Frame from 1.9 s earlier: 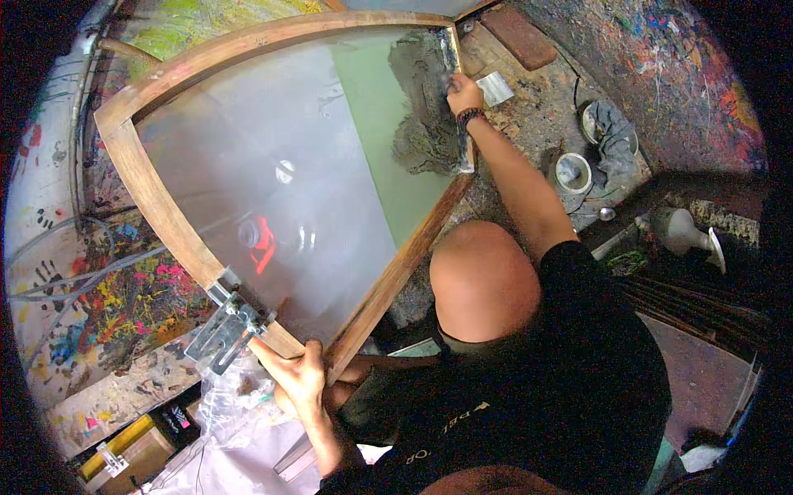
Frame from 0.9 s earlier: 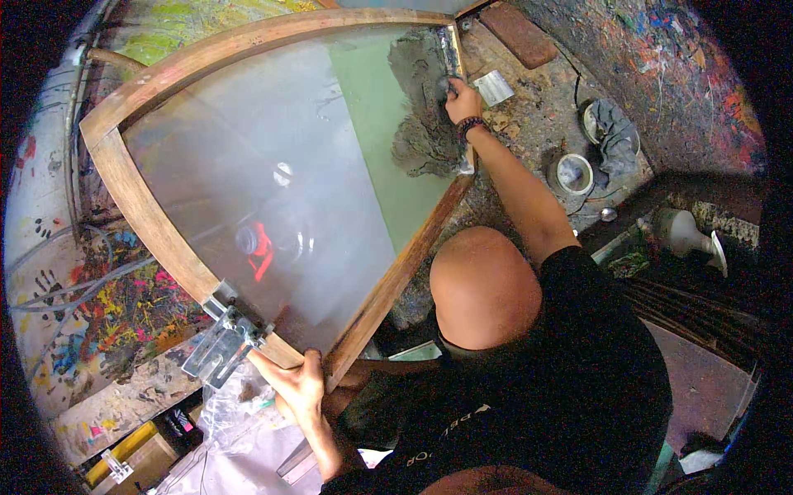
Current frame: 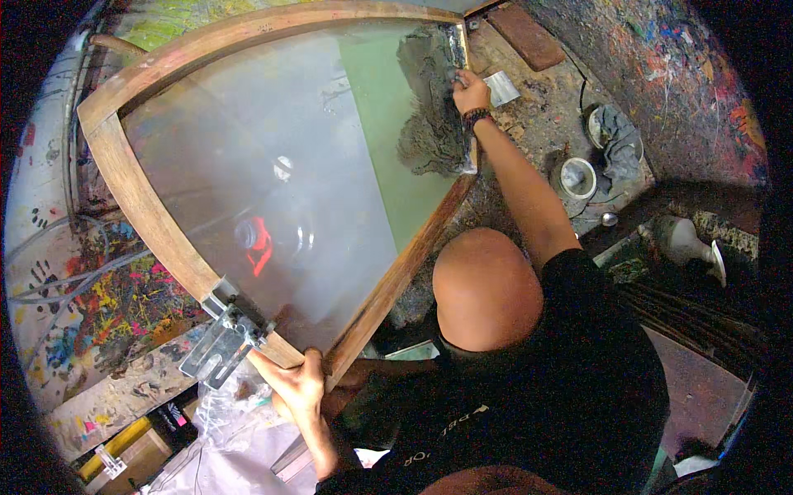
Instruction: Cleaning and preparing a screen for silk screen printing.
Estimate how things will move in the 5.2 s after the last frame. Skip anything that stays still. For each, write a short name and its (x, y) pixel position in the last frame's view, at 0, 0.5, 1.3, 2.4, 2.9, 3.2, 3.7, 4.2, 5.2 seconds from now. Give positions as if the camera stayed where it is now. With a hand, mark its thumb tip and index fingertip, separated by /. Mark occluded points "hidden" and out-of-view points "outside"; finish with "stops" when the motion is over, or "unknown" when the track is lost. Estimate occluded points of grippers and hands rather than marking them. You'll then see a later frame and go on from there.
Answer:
small dark scraper card: (456, 79) (458, 121) (454, 129) (439, 121) (448, 109) (450, 106) (450, 107) (448, 86) (450, 87)
left hand: (308, 354)/(243, 342) (305, 349)/(241, 336) (300, 347)/(236, 334) (303, 347)/(239, 332) (303, 350)/(237, 335) (303, 350)/(237, 338) (306, 352)/(242, 338) (304, 353)/(238, 338) (301, 348)/(236, 322)
right hand: (458, 82)/(457, 73) (459, 124)/(459, 112) (456, 129)/(452, 118) (440, 124)/(439, 114) (449, 113)/(451, 101) (453, 113)/(455, 104) (452, 110)/(450, 99) (450, 91)/(449, 79) (451, 91)/(451, 80)

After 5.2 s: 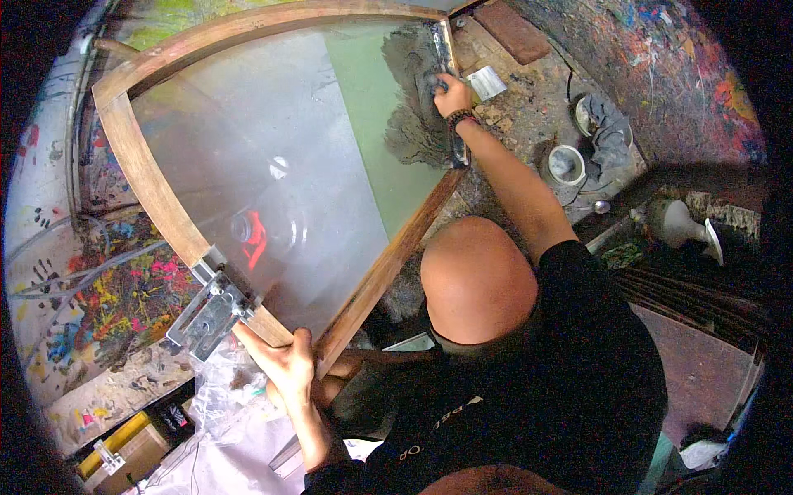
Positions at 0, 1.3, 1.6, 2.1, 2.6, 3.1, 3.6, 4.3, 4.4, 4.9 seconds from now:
wooden silk screen frame with metal clamp: (287, 166) (321, 121) (328, 125) (351, 112) (332, 126) (321, 125) (317, 138) (317, 140) (314, 142) (311, 144)
small dark scraper card: (437, 84) (460, 141) (475, 126) hidden hidden hidden (509, 153) stops
left hand: (293, 336)/(230, 310) (253, 248)/(213, 204) (243, 232)/(210, 189) (243, 218)/(213, 174) (245, 252)/(212, 219) stops
right hand: (439, 88)/(439, 78) (456, 144)/(456, 130) (481, 134)/(475, 118) (507, 124)/(508, 114) (463, 54)/(478, 35) (457, 88)/(460, 69) (459, 89)/(464, 69) (468, 81)/(471, 69) (471, 79)/(473, 68) (470, 74)/(467, 65)

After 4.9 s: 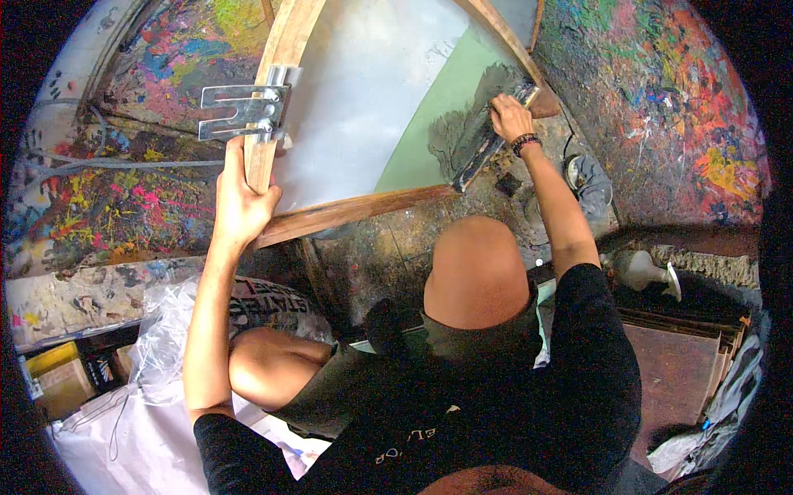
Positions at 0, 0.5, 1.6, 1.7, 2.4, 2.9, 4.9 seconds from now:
wooden silk screen frame with metal clamp: (378, 105) (379, 101) (364, 125) (372, 116) (390, 95) (393, 93) (383, 91)
right hand: (495, 109)/(495, 102) (482, 147)/(485, 136) (476, 206)/(483, 204) (491, 161)/(495, 157) (493, 59)/(500, 58) (479, 34)/(488, 28) (476, 47)/(491, 1)

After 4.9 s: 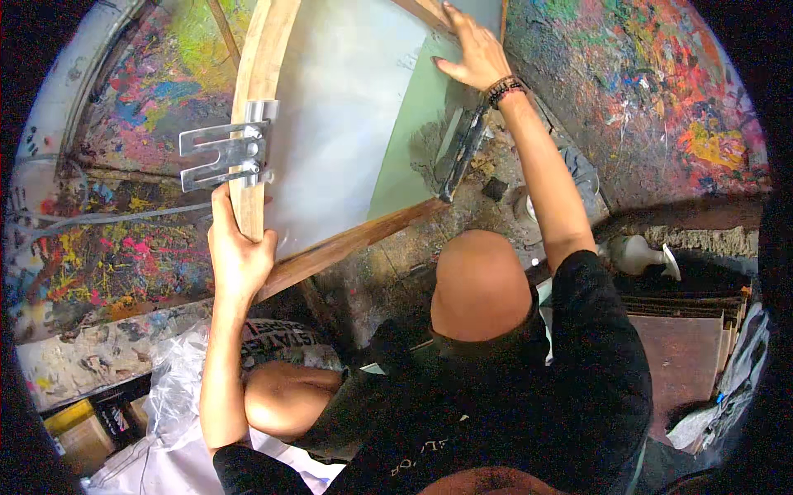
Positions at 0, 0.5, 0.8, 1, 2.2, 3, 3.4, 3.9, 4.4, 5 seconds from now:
wooden silk screen frame with metal clamp: (357, 121) (357, 122) (356, 123) (353, 123) (361, 123) (367, 123) (363, 122) (372, 118) (369, 119) (376, 121)
left hand: (262, 226)/(238, 178) (264, 226)/(240, 177) (264, 227)/(239, 179) (266, 226)/(240, 179) (268, 225)/(243, 177) (271, 222)/(246, 175) (272, 222)/(247, 176) (277, 217)/(255, 170) (279, 219)/(254, 173) (299, 204)/(273, 158)
right hand: (446, 58)/(456, 8) (439, 47)/outside (440, 44)/outside (431, 53)/(440, 34) (435, 43)/(447, 37) (452, 40)/(457, 32) (440, 34)/(449, 35) (450, 32)/(458, 35) (439, 31)/(450, 35) (449, 33)/(459, 35)

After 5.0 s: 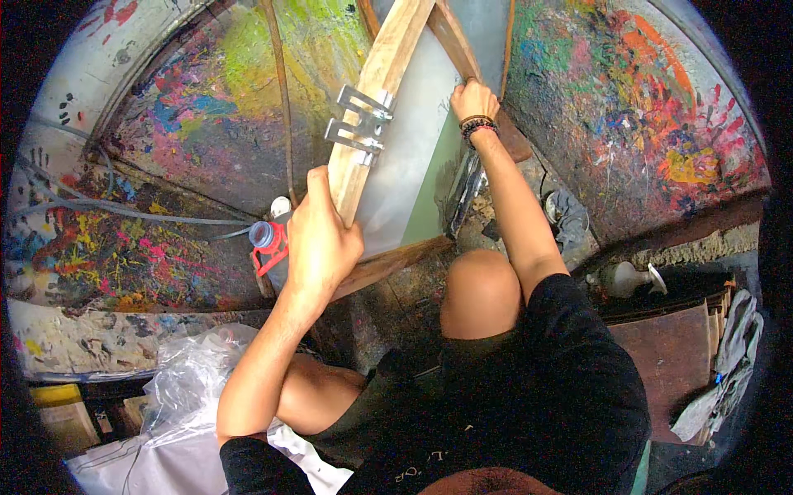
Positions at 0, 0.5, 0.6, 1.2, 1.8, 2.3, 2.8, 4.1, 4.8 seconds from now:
wooden silk screen frame with metal clamp: (413, 155) (411, 158) (413, 159) (420, 158) (424, 158) (416, 157) (399, 158) (399, 170) (391, 175)
strip of clear tape: (461, 84) (468, 85) (469, 86) (471, 83) (476, 83) (500, 123) (513, 159) (474, 227) hidden
left hand: (342, 217)/(327, 174) (338, 222)/(324, 179) (338, 222)/(325, 179) (342, 221)/(329, 177) (352, 220)/(338, 176) (332, 225)/(319, 181) (313, 241)/(296, 200) (321, 250)/(301, 213) (315, 246)/(297, 209)
right hand: (462, 86)/(469, 88) (466, 84)/(473, 89) (469, 84)/(475, 89) (471, 83)/(479, 86) (476, 82)/(482, 89) (511, 123)/(506, 132) (544, 188)/(547, 197) (473, 238)/(474, 229) (470, 260)/(481, 249)

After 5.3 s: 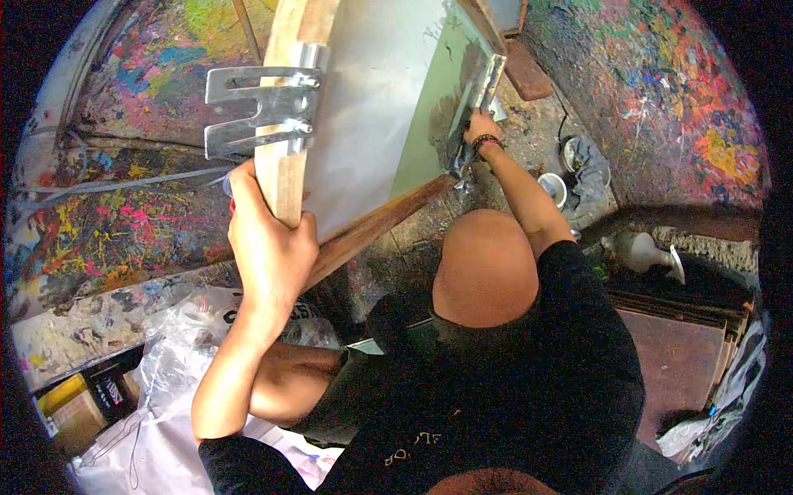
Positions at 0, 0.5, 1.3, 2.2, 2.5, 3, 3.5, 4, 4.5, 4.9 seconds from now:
wooden silk screen frame with metal clamp: (382, 105) (377, 105) (352, 161) (343, 175) (344, 188) (353, 183) (337, 174) (333, 174) (381, 148) (390, 104)
ink-stained strip of tape: (472, 134) (456, 146) (440, 216) (451, 209) (430, 264) (355, 287) hidden hidden hidden hidden
left hand: (293, 209)/(265, 165) (298, 202)/(269, 153) (294, 195)/(262, 156) (292, 188)/(267, 159) (292, 184)/(269, 164) (288, 174)/(272, 155) (281, 179)/(265, 161) (288, 181)/(265, 155) (296, 189)/(266, 139) (276, 189)/(256, 139)
right hand: (470, 132)/(475, 116) (475, 137)/(476, 139) (484, 212)/(482, 211) (521, 203)/(514, 202) (499, 224)/(490, 224) (401, 263)/(392, 266) (430, 254)/(419, 237) (420, 252)/(410, 237) (457, 213)/(458, 195) (496, 177)/(495, 159)

